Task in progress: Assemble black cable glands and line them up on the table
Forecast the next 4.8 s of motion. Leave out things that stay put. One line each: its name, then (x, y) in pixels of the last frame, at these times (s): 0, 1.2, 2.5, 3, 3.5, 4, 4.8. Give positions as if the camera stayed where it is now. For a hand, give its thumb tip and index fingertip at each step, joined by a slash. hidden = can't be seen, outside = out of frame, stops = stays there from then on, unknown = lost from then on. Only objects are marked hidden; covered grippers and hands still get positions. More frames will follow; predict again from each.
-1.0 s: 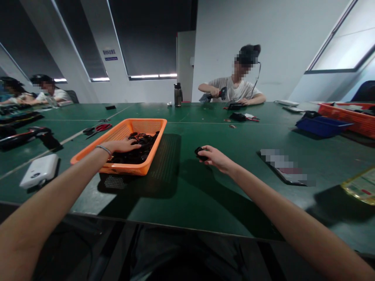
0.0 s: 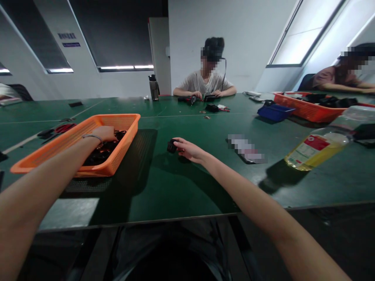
right hand: (172, 144)/(172, 142) (172, 152)/(173, 145) (171, 150)/(171, 147) (170, 157)/(170, 147) (174, 156)/(171, 148) (173, 155)/(170, 148) (174, 150)/(173, 145)

